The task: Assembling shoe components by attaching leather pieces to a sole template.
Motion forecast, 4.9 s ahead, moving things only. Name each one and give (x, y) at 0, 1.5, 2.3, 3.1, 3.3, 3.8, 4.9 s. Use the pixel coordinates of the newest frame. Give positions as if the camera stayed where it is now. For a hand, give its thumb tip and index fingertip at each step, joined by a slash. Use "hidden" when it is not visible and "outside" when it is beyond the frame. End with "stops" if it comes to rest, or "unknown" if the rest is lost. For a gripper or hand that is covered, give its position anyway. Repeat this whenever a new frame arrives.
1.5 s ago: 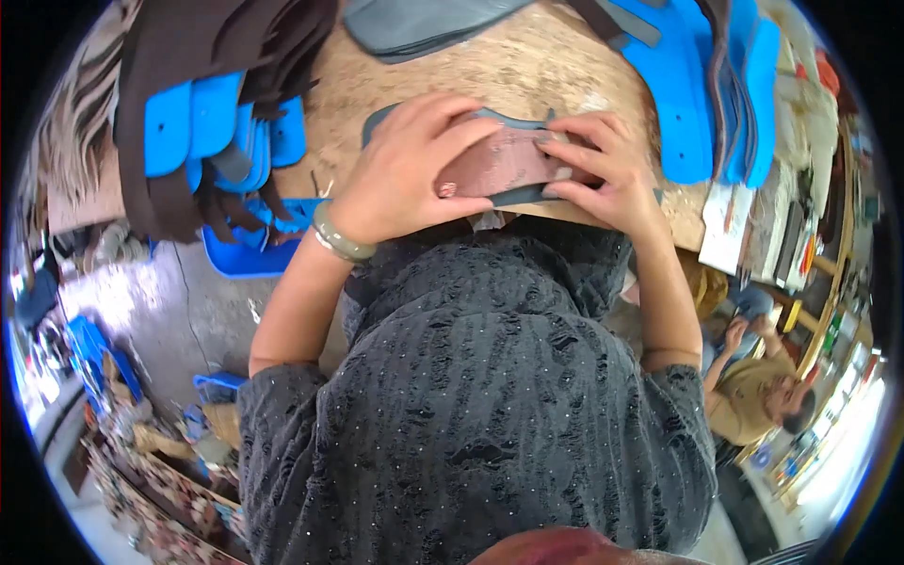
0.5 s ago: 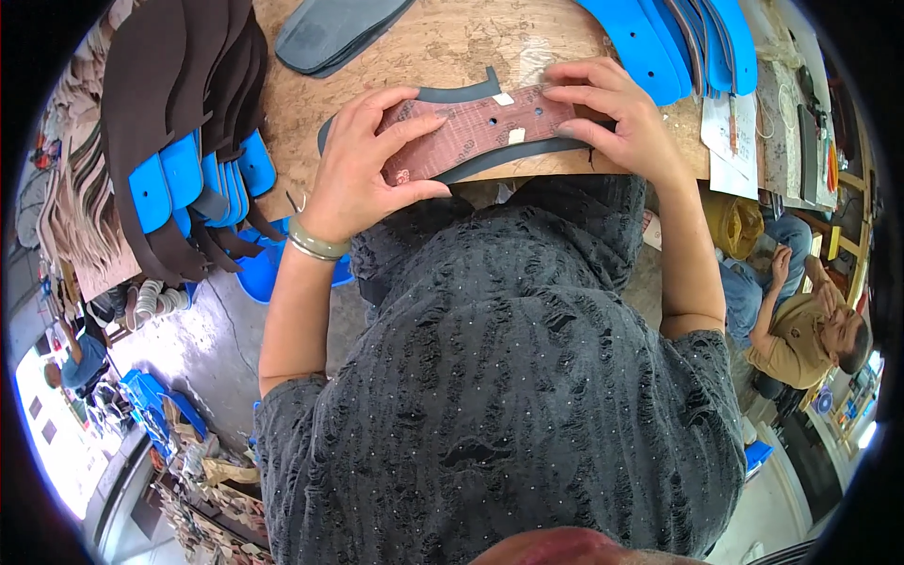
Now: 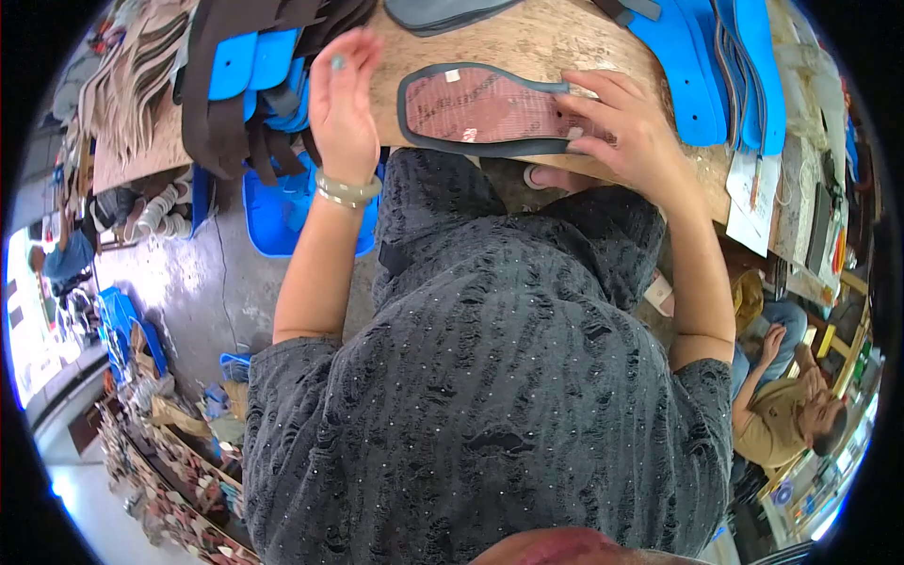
pink and blue insole board: (492, 110) (540, 67) hidden hidden hidden hidden hidden
dark gray leather piece: (487, 147) (493, 74) hidden hidden hidden hidden hidden
brown leather piece: hidden hidden outside outside outside outside (588, 52)
stack of gray leather pieces: (445, 11) (445, 11) (445, 11) (445, 11) (445, 11) outside (464, 18)
left hand: (351, 66)/(376, 48) (453, 6)/(516, 13) (435, 41)/(439, 22) (445, 59)/(450, 45) (448, 58)/(453, 44) (410, 52)/(401, 34) (563, 55)/(572, 21)
right hand: (579, 141)/(558, 107) (578, 63)/(560, 43) unknown

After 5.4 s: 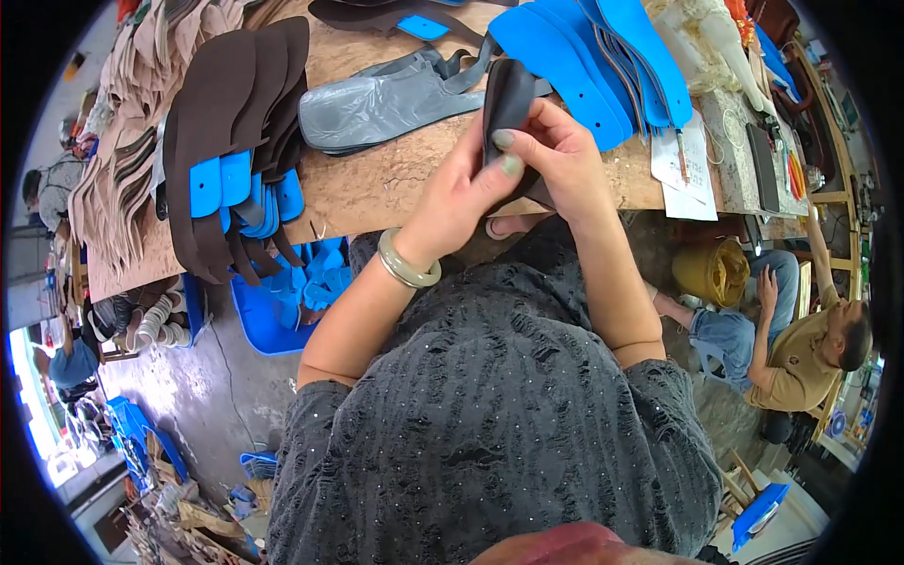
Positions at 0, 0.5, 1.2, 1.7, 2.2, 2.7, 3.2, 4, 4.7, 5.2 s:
pink and blue insole board: hidden hidden (555, 61) (555, 61) (576, 57) (674, 127) (610, 96) (432, 191) (428, 191) (461, 183)
dark gray leather piece: (511, 93) (730, 184) (529, 191) (422, 184) (408, 189) (412, 193) (410, 189) (436, 227) (441, 224) (473, 206)
brown leather piece: (520, 177) (372, 19) (362, 46) stops
left hand: (505, 156)/(505, 104) (320, 15)/(315, 20) (508, 159)/(512, 143) (366, 185)/(350, 150) (513, 247)/(510, 195) (542, 203)/(562, 180) (512, 242)/(516, 206) (385, 239)/(347, 190) (425, 230)/(382, 155) (431, 226)/(433, 172)
right hand: (498, 137)/(497, 121) (757, 241)/(776, 219) (578, 235)/(568, 195) (581, 119)/(604, 79) (602, 103)/(615, 90) (669, 213)/(629, 180) (622, 191)/(599, 145) (510, 196)/(477, 158) (509, 196)/(476, 160) (536, 181)/(526, 134)

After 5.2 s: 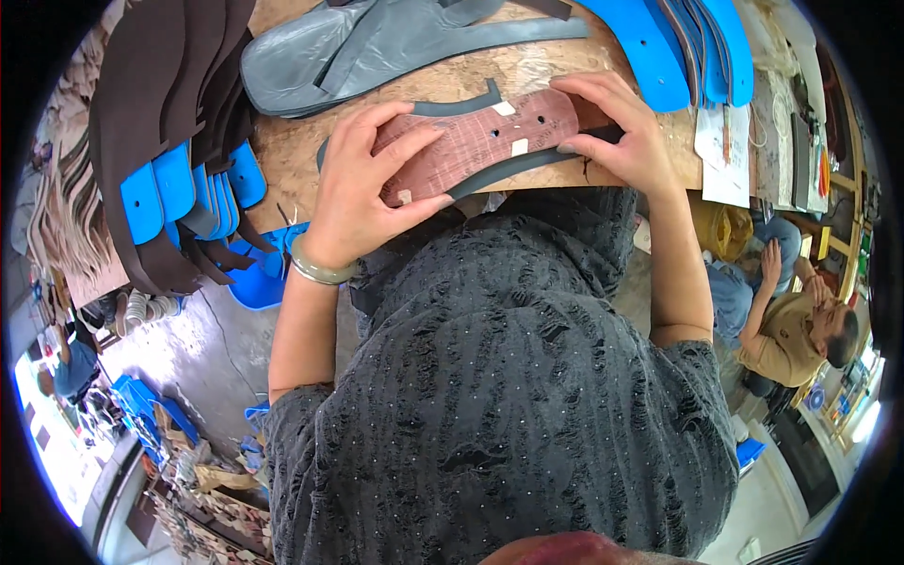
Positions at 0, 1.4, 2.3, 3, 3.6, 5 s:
pink and blue insole board: (473, 144) (370, 135) (431, 91) outside hidden hidden
dark gray leather piece: (487, 174) (362, 204) (425, 173) outside hidden hidden
left hand: (434, 197)/(437, 132) (312, 226)/(320, 158) (387, 100)/(395, 58) (278, 95)/(281, 66) (294, 113)/(261, 93) (341, 72)/(392, 50)
right hand: (565, 143)/(559, 84) (442, 174)/(404, 117) (460, 116)/(437, 86) (511, 25)/outside (323, 96)/(305, 67) outside

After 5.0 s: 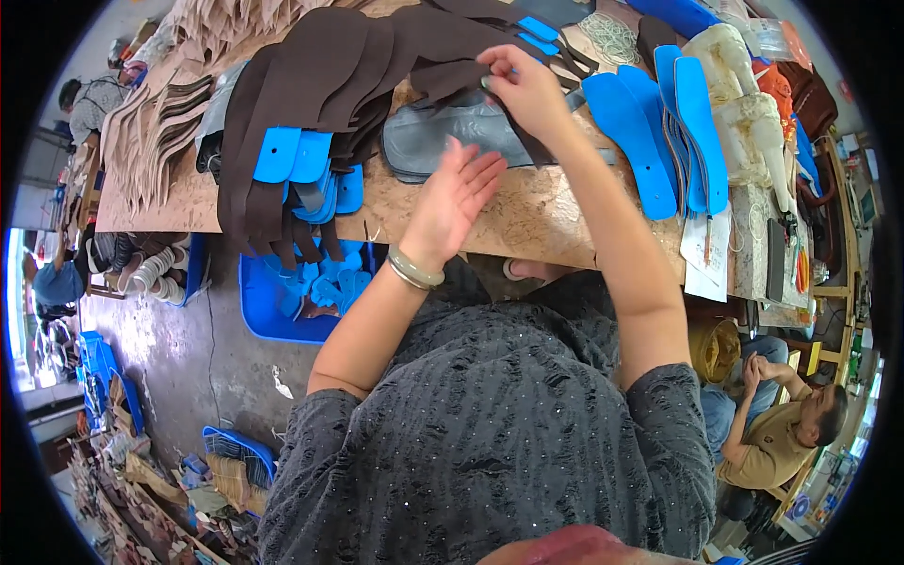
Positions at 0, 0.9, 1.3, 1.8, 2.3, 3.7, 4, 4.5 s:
pink and blue insole board: hidden hidden hidden (643, 140) (643, 140) (784, 246) (594, 168) (483, 203)
dark gray leather piece: hidden (561, 161) (659, 194) (719, 302) (544, 226) (521, 199) (482, 213) (451, 237)
brown leather piece: (459, 78) (553, 246) (496, 93) (480, 70) (481, 102) stops
left hand: (451, 143)/(481, 142) (559, 217)/(559, 160) (475, 58)/(482, 56) (510, 20)/outside (498, 191)/(501, 182) (482, 163)/(487, 141) (417, 206)/(415, 175) (434, 243)/(394, 180)
right hand: (486, 86)/(482, 69) (548, 191)/(557, 184) (700, 240)/(716, 217) (748, 319)/(751, 303) (616, 261)/(610, 225) (768, 288)/(768, 250) (632, 237)/(636, 191) (563, 244)/(547, 192)

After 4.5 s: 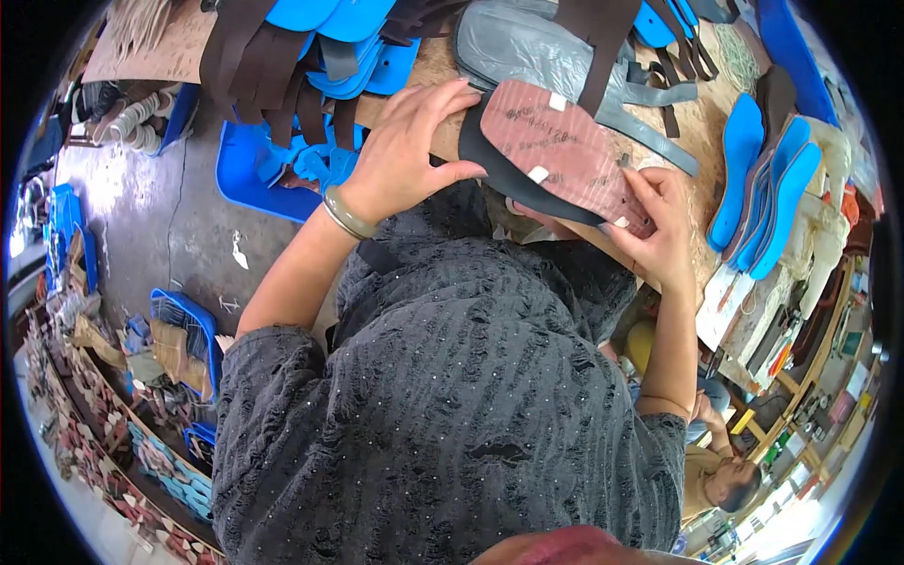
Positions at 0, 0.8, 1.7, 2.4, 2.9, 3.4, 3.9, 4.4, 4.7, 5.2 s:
pink and blue insole board: (562, 153) (545, 160) (621, 197) (610, 197) (544, 184) (518, 218) (638, 228) (621, 184) (707, 34) hidden
dark gray leather piece: (506, 172) (531, 205) (583, 218) (576, 212) (507, 204) (448, 213) (553, 164) (635, 158) (729, 53) hidden
left hand: (479, 169)/(464, 76) (478, 176)/(464, 79) (537, 199)/(585, 160) (530, 197)/(576, 156) (495, 216)/(513, 204) (500, 212)/(524, 180) (595, 207)/(605, 163) (569, 113)/(592, 91) (523, 62)/(519, 31) (527, 91)/(535, 62)
right hand: (612, 230)/(625, 172) (607, 228)/(615, 180) (638, 235)/(660, 192) (635, 229)/(642, 199) (562, 215)/(566, 173) (516, 257)/(537, 228) (612, 238)/(611, 194) (617, 252)/(606, 236) (720, 85)/(721, 72) (627, 9)/(649, 11)

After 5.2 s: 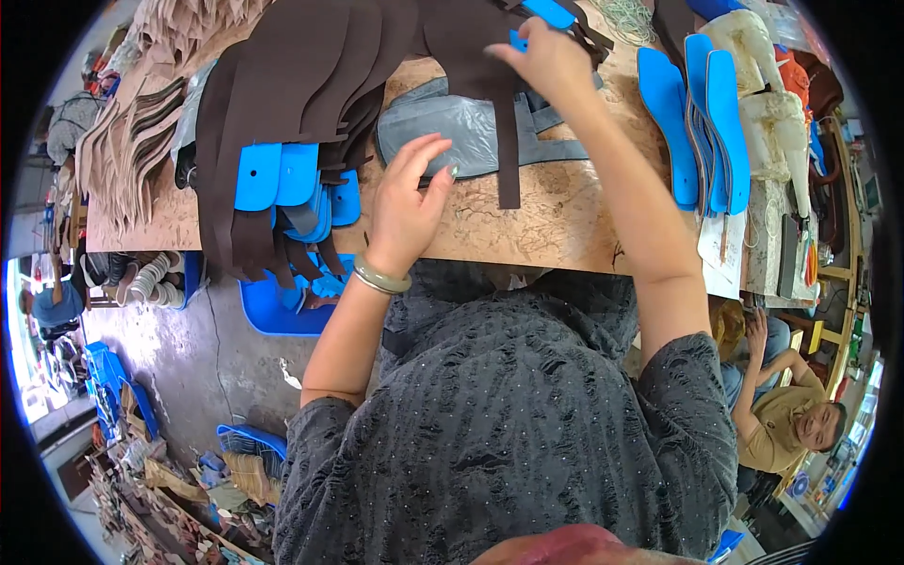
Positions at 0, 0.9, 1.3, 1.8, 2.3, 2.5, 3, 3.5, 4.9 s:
gray leather piece with clear film: hidden (620, 260) (639, 258) (600, 257) (592, 228) (595, 223) (597, 226) (611, 229) (587, 191)
left hand: (452, 171)/(448, 143) (613, 235)/(621, 210) (612, 253)/(648, 213) (596, 252)/(617, 219) (593, 268)/(595, 207) (590, 260)/(594, 202) (590, 266)/(594, 204) (601, 260)/(606, 216) (572, 175)/(597, 172)
right hand: (505, 42)/(524, 31) (619, 282)/(619, 260) (643, 250)/(632, 234) (613, 229)/(601, 216) (601, 201)/(589, 191) (606, 200)/(593, 189) (608, 201)/(597, 189) (617, 212)/(606, 199) (615, 226)/(596, 208)

